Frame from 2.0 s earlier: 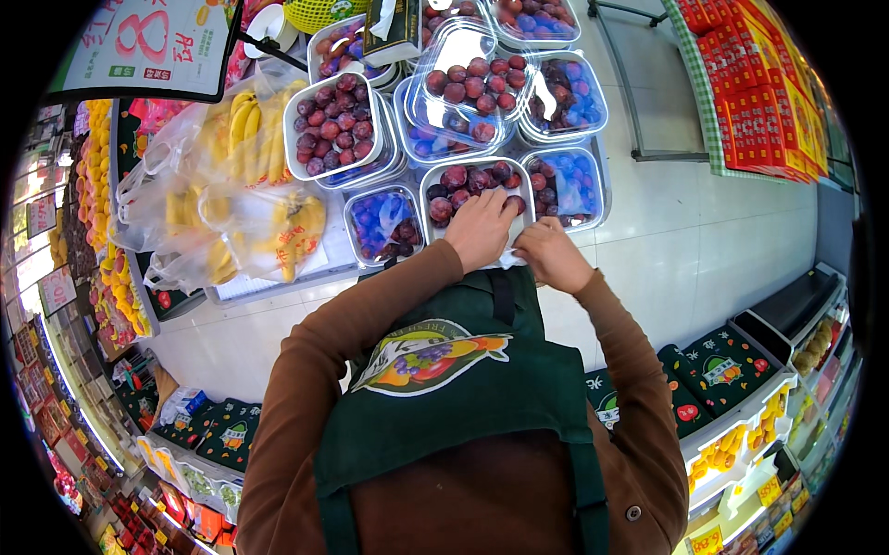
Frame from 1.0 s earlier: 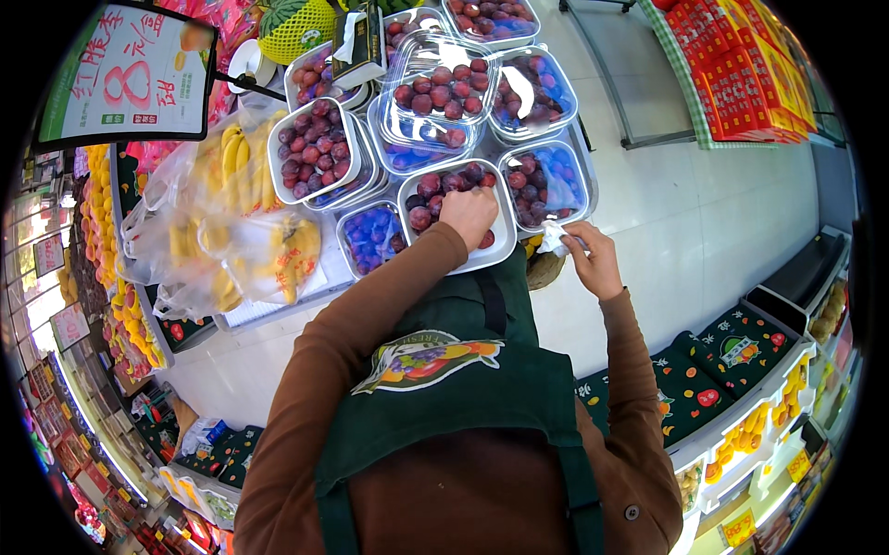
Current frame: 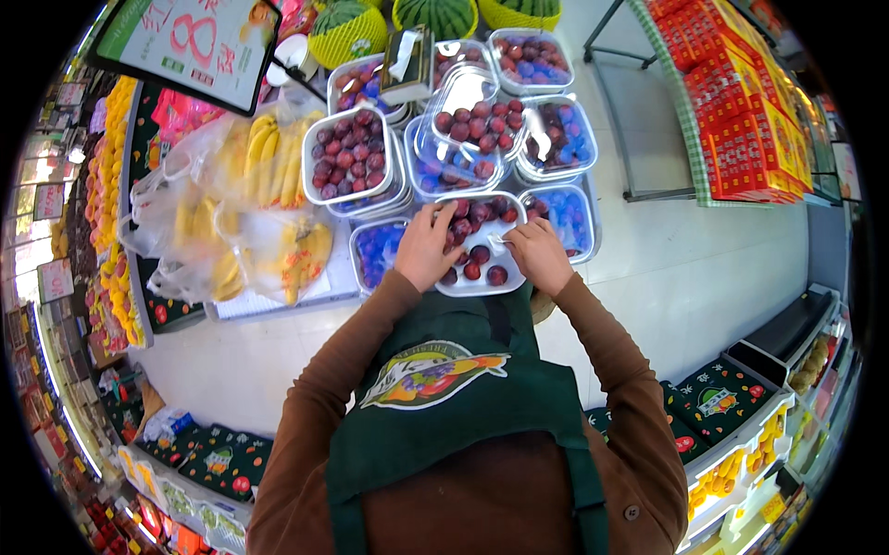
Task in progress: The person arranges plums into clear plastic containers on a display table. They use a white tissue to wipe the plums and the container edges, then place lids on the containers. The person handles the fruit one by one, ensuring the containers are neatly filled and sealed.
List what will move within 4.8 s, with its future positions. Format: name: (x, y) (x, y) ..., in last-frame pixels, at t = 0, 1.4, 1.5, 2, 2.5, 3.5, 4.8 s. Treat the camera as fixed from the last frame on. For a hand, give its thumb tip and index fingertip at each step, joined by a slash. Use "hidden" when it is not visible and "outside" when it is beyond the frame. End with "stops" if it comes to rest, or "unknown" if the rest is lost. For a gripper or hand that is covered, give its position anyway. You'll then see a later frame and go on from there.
white tissue: hidden (527, 294) (526, 295) (512, 247) (525, 264) (504, 259) (505, 286)
dark red plum: hidden hidden hidden hidden hidden (492, 229) (497, 256)
left hand: (459, 247)/(454, 205) (447, 273)/(454, 252) (449, 276)/(453, 256) (453, 274)/(452, 252) (452, 272)/(451, 251) (483, 243)/(484, 219) (497, 282)/(497, 239)
right hand: (513, 242)/(509, 237) (521, 284)/(513, 265) (520, 279)/(513, 258) (514, 225)/(500, 207) (520, 244)/(515, 232) (500, 242)/(505, 224) (548, 228)/(531, 209)

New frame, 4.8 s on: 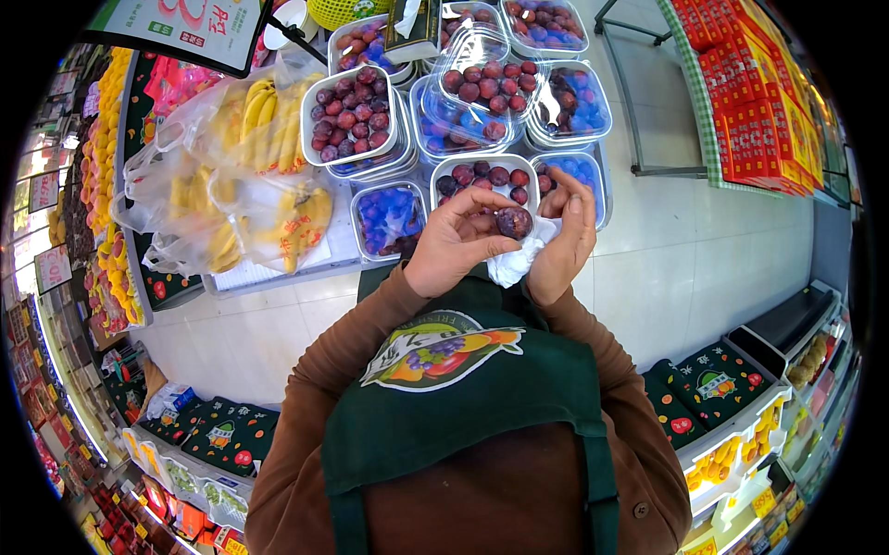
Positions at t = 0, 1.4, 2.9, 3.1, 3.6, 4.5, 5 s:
white tissue: (520, 255) (553, 237) (568, 217) (478, 227) (405, 256) (424, 218) (434, 225)
dark red plum: (513, 222) (524, 252) (480, 211) hidden hidden hidden hidden
small handful of plums: (528, 75) (528, 75) (528, 75) (528, 75) (530, 75) (528, 164) (512, 214)
left hand: (512, 250)/(512, 204) (513, 276)/(522, 225) (495, 211)/(494, 198) (463, 195)/(489, 202) (418, 222)/(412, 231) (445, 219)/(436, 204) (452, 225)/(448, 212)
right hand: (567, 196)/(550, 175) (548, 215)/(542, 203) (564, 203)/(564, 194) (481, 230)/(476, 198) (525, 81)/(524, 59) (521, 171)/(526, 155) (520, 225)/(517, 211)

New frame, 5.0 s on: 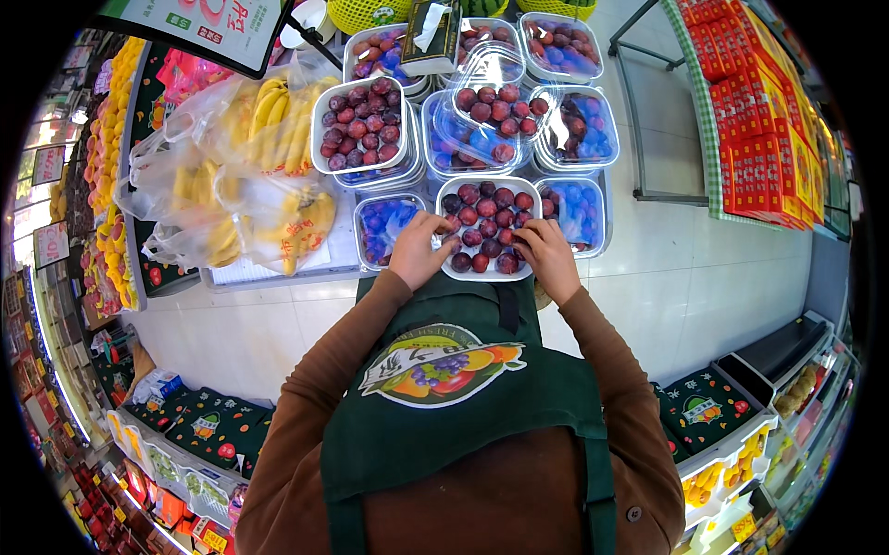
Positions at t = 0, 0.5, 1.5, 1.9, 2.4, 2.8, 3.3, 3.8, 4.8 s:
white tissue: (436, 241) (443, 254) hidden hidden hidden hidden hidden hidden (474, 88)
red plum: (528, 125) (528, 125) (514, 125) (517, 126) (473, 246) (472, 258) (473, 255) hidden hidden
left hand: (454, 243)/(450, 230) (456, 259)/(457, 247) (455, 253)/(462, 209) (458, 271)/(460, 254) (462, 274)/(456, 257) (461, 272)/(460, 256) (461, 272)/(462, 257) (460, 272)/(456, 260) (482, 127)/(488, 95)
right hand: (521, 247)/(519, 234) (520, 236)/(511, 226) (514, 136)/(513, 121) (519, 139)/(518, 123) (483, 260)/(478, 235) (484, 270)/(477, 250) (480, 264)/(480, 249) (478, 252)/(477, 236) (499, 137)/(504, 90)

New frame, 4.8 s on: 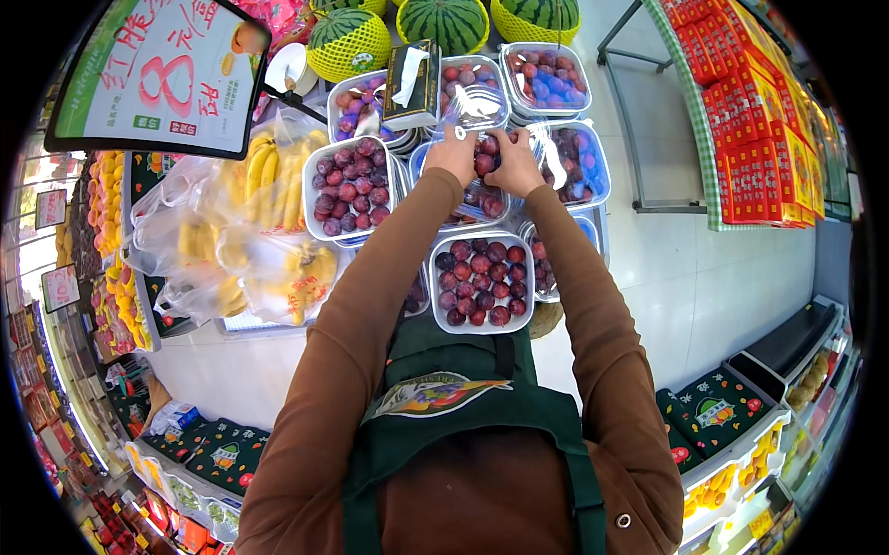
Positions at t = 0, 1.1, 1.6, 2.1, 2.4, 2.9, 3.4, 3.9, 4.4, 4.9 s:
white tissue: (460, 133) (453, 290) (439, 280) (432, 275) (440, 271) (453, 264) (427, 274) (413, 288) (433, 298) (365, 303)
large handful of plums: (486, 155) (483, 275) (481, 272) (480, 270) (482, 270) (483, 273) (481, 274) hidden hidden hidden
red plum: (492, 207) (492, 207) (492, 207) (492, 207) (492, 207) (492, 207) (491, 201) (472, 298) (456, 298) hidden
left hand: (470, 173)/(474, 139) (469, 304)/(467, 258) (458, 290)/(454, 253) (448, 277)/(450, 255) (469, 270)/(468, 252) (470, 267)/(462, 248) (442, 271)/(441, 257) (429, 283)/(427, 271) (450, 303)/(448, 291) (382, 298)/(380, 291)
right hand: (488, 181)/(490, 132) (497, 303)/(504, 250) (516, 301)/(510, 254) (520, 267)/(513, 243) (498, 261)/(489, 239) (501, 254)/(498, 239) (492, 206)/(496, 190) (479, 305)/(467, 281) (473, 294)/(465, 285) (370, 206)/(363, 191)

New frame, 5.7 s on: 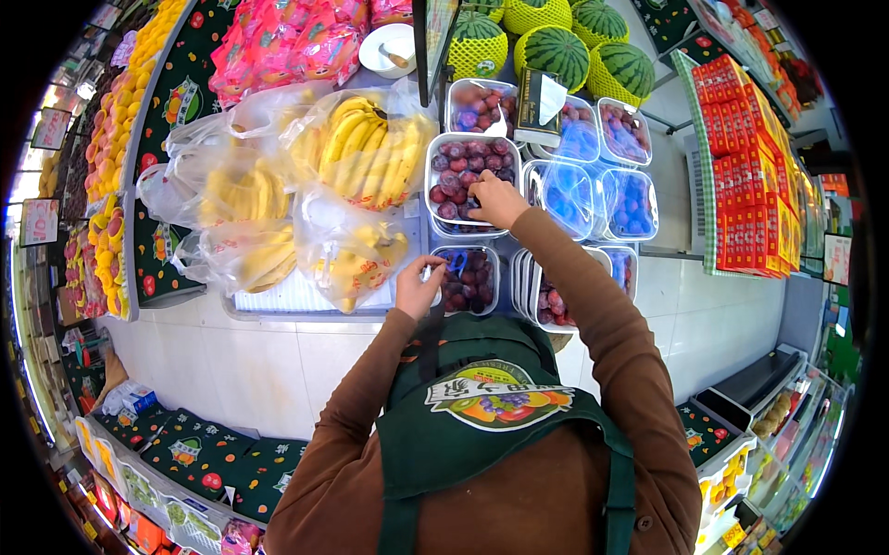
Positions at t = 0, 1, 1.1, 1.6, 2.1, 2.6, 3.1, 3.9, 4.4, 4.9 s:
white tissue: (428, 279) (425, 278) (422, 277) (427, 280) (469, 299) hidden hidden hidden hidden hidden
handful of purple plums: (472, 191) (472, 190) (474, 190) (575, 282) (587, 310) (585, 310) (579, 311) (576, 309) hidden hidden
left hand: (443, 268)/(443, 265) (439, 270)/(439, 266) (438, 269)/(439, 266) (443, 275)/(444, 272) (487, 297)/(487, 289) (561, 330)/(558, 310) (560, 314)/(555, 297) (558, 309)/(557, 294) (561, 309)/(560, 296) (547, 318)/(547, 305)
right hand: (472, 214)/(476, 200) (452, 202)/(472, 194) (455, 202)/(476, 193) (558, 292)/(572, 275) (579, 320)/(590, 303) (577, 320)/(586, 300) (580, 322)/(585, 303) (576, 321)/(579, 306) (576, 316)/(580, 301) (565, 317)/(570, 294)

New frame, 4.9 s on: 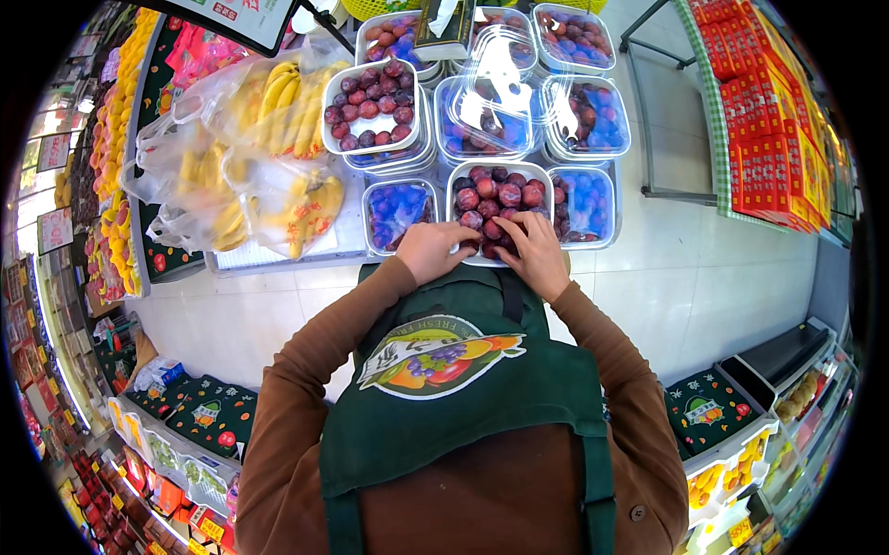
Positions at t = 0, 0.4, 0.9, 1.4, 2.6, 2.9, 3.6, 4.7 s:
white tissue: hidden (406, 238) (401, 233) (401, 236) (463, 194) (457, 188) (449, 159) (370, 259)
clear plastic lid: (496, 87) (496, 87) (496, 87) (496, 87) (496, 87) (496, 87) (490, 105) (424, 182)
left hand: (473, 251)/(475, 236) (476, 250)/(477, 233) (472, 256)/(478, 239) (476, 251)/(475, 239) (483, 189)/(479, 175) (475, 182)/(470, 168) (461, 152)/(461, 143) (364, 199)/(375, 209)
right hand: (501, 250)/(500, 221) (500, 243)/(500, 219) (500, 241)/(501, 219) (501, 239)/(502, 221) (514, 202)/(509, 177) (516, 204)/(511, 180) (534, 134)/(530, 120) (539, 223)/(545, 210)

